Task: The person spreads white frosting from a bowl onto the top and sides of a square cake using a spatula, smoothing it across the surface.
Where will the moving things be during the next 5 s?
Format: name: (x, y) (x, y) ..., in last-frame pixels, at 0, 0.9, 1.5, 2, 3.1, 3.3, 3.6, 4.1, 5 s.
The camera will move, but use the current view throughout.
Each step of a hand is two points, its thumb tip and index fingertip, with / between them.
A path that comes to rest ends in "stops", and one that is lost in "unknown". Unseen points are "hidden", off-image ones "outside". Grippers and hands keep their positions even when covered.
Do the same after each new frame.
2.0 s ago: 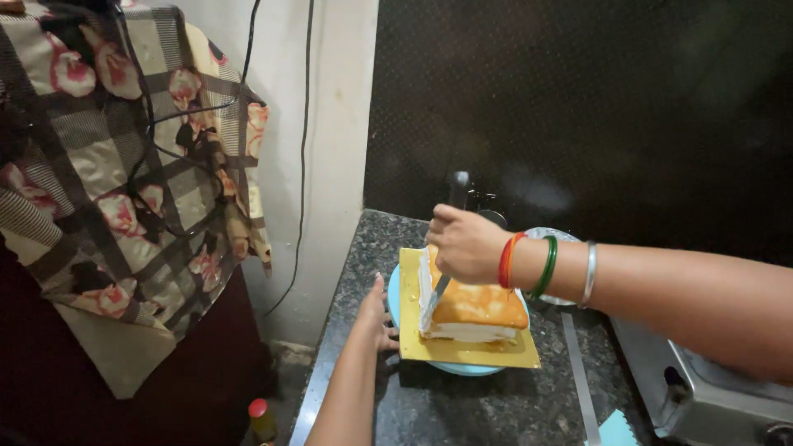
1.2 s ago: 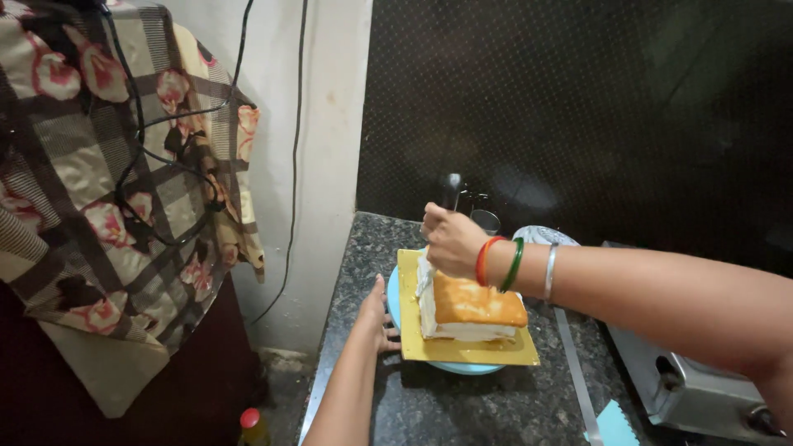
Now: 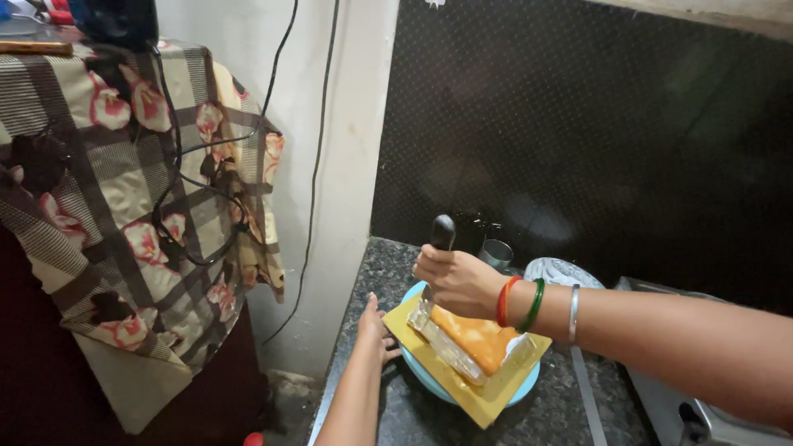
black-handled frosting spatula: (435, 266) (438, 258) (432, 267) (441, 270) (516, 259) (559, 249) (606, 278) (629, 296) (587, 301)
light blue cake turntable: (470, 348) (469, 349) (469, 352) (463, 349) (459, 351) (460, 356) (448, 354) stops
left hand: (374, 294)/(383, 313) (373, 291)/(382, 310) (370, 291)/(395, 307) (366, 285)/(395, 297) (367, 274)/(375, 285) (369, 271)/(373, 277) (402, 245)/(397, 251) (513, 239)/(498, 261) (519, 254)/(540, 280)
right hand: (445, 295)/(448, 277) (441, 286)/(448, 271) (442, 295)/(451, 284) (449, 299)/(458, 287) (527, 276)/(509, 281) (579, 257)/(551, 252) (605, 277)/(597, 272) (631, 290)/(633, 292) (588, 298)/(591, 302)

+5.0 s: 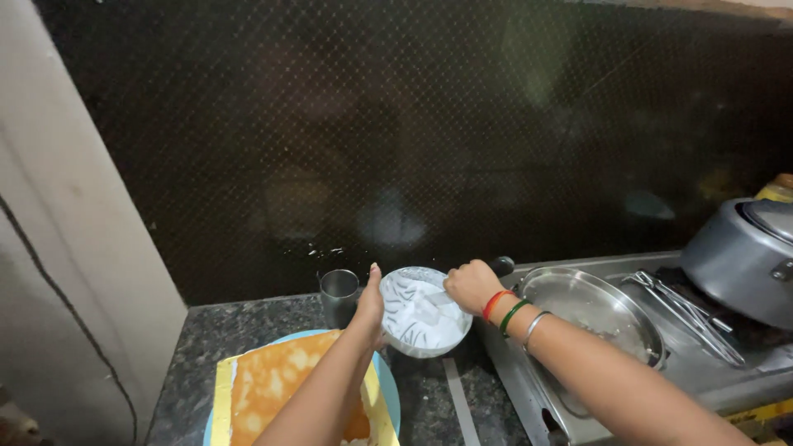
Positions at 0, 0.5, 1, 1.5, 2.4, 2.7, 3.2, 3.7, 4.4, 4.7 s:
black-handled frosting spatula: (456, 291) (444, 307) (460, 305) (387, 392) (392, 406) (385, 414) (397, 411) (373, 428) (384, 388) (377, 405)
square cake on yellow board: (291, 396) (291, 396) (291, 396) (291, 396) (314, 419) (316, 418) (325, 416) stops
light blue cake turntable: (301, 410) (301, 410) (301, 410) (301, 410) (321, 434) (325, 434) (333, 433) stops
left hand: (375, 267)/(407, 284) (373, 258)/(397, 281) (309, 244)/(317, 249) (172, 378)/(192, 373) (200, 394)/(237, 403) (183, 392)/(209, 399) (188, 401)/(210, 415) (187, 388)/(211, 403) (202, 384)/(226, 399) (197, 386)/(222, 400)
right hand: (456, 289)/(460, 290) (446, 309)/(446, 309) (457, 297)/(456, 305) (399, 414)/(369, 389) (401, 427)/(382, 401) (393, 432)/(385, 408) (411, 429)/(393, 413) (379, 440)/(366, 422) (384, 401)/(374, 383) (374, 419)/(356, 409)

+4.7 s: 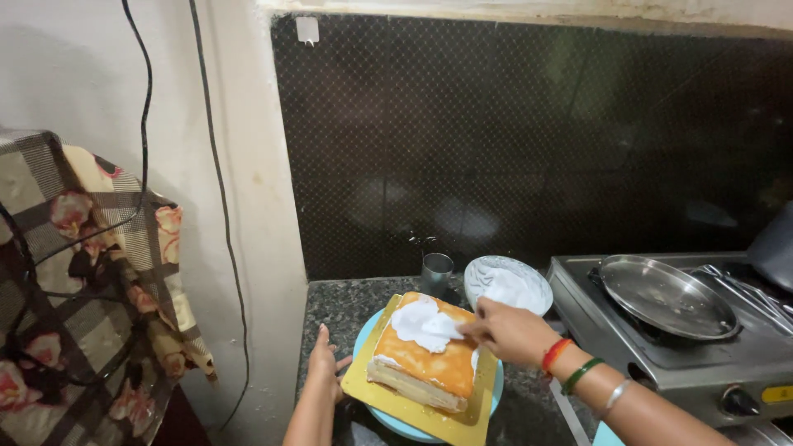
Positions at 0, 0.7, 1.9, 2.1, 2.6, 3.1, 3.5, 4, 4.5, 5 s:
black-handled frosting spatula: (478, 331) (472, 329) (478, 307) (475, 331) (469, 355) (465, 331) (470, 329) (474, 309) (470, 316) (465, 319)
right hand: (477, 339)/(461, 335) (473, 334)/(459, 330) (481, 311)/(468, 305) (479, 334)/(463, 333) (481, 362)/(459, 356) (473, 339)/(454, 333) (495, 339)/(461, 330) (480, 316)/(459, 317) (473, 324)/(455, 324) (468, 324)/(451, 323)

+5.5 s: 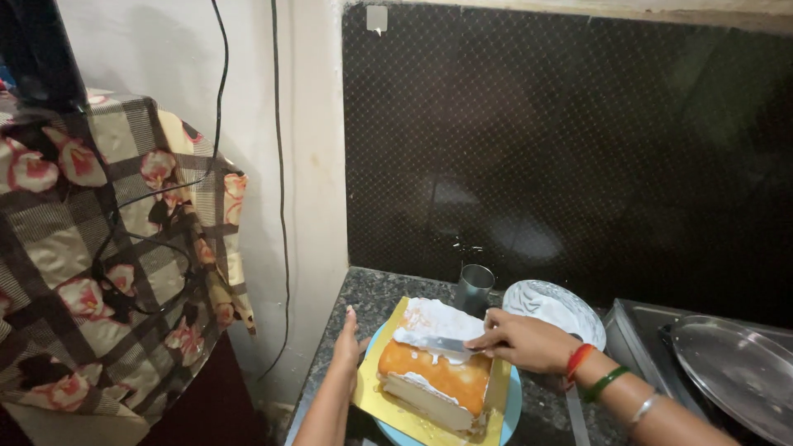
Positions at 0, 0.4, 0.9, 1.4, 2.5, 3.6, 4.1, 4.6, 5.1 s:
black-handled frosting spatula: (478, 347) (475, 357) (513, 352) (479, 336) (502, 360) (507, 382) (522, 369) (550, 368) (525, 360)
square cake on yellow board: (437, 362) (438, 361) (442, 362) (444, 359) (445, 353) (450, 353) (450, 352) (455, 355) (460, 359)
left hand: (352, 312)/(356, 326) (352, 310)/(356, 322) (354, 313)/(357, 323) (355, 310)/(359, 322) (353, 311)/(351, 325) (347, 312)/(355, 330) (341, 316)/(351, 340) (356, 321)/(353, 342) (361, 325)/(369, 348)
right hand: (489, 355)/(470, 349) (480, 362)/(459, 357) (519, 343)/(512, 359) (479, 347)/(462, 341) (517, 375)/(488, 355) (525, 398)/(497, 376) (534, 384)/(509, 363) (557, 380)/(545, 368) (523, 369)/(521, 366)

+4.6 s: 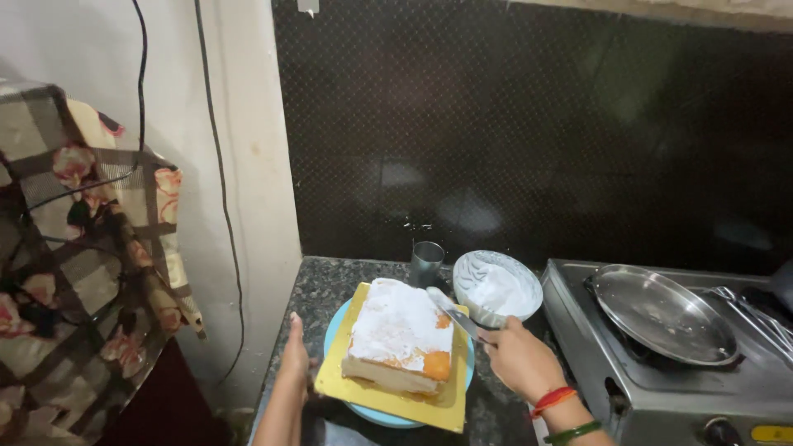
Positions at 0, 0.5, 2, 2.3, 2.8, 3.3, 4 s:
black-handled frosting spatula: (482, 336) (460, 332) (406, 341) (447, 328) (442, 335) (430, 307) (443, 297)
square cake on yellow board: (400, 337) (408, 339) (410, 343) (408, 345) (412, 349) (416, 346) (411, 340)
left hand: (296, 318)/(297, 339) (302, 321)/(315, 343) (297, 311)/(307, 329) (299, 308)/(304, 328) (312, 314)/(327, 327) (313, 315)/(319, 330) (305, 311)/(307, 333)
right hand: (488, 346)/(478, 336) (458, 340)/(457, 337) (411, 350)/(403, 338) (449, 336)/(443, 327) (444, 343)/(438, 338) (432, 315)/(418, 308) (438, 302)/(429, 296)

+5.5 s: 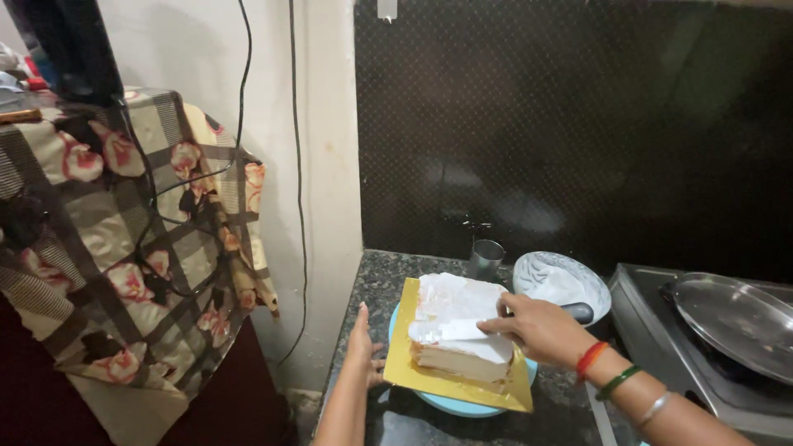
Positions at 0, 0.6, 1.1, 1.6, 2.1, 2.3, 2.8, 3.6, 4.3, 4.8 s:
black-handled frosting spatula: (496, 325) (499, 311) (628, 281) (595, 288) (588, 290) (599, 290) (597, 291) (488, 292) (505, 297) (501, 310)
left hand: (364, 306)/(363, 324) (348, 307)/(364, 330) (339, 318)/(359, 342) unknown
right hand: (507, 339)/(476, 328) (507, 326)/(483, 315) (624, 283)/(611, 285) (595, 279)/(596, 280) (585, 292)/(579, 297) (592, 280)/(591, 290) (590, 281)/(585, 287) (502, 301)/(483, 292) (519, 310)/(503, 301) (515, 315)/(501, 308)

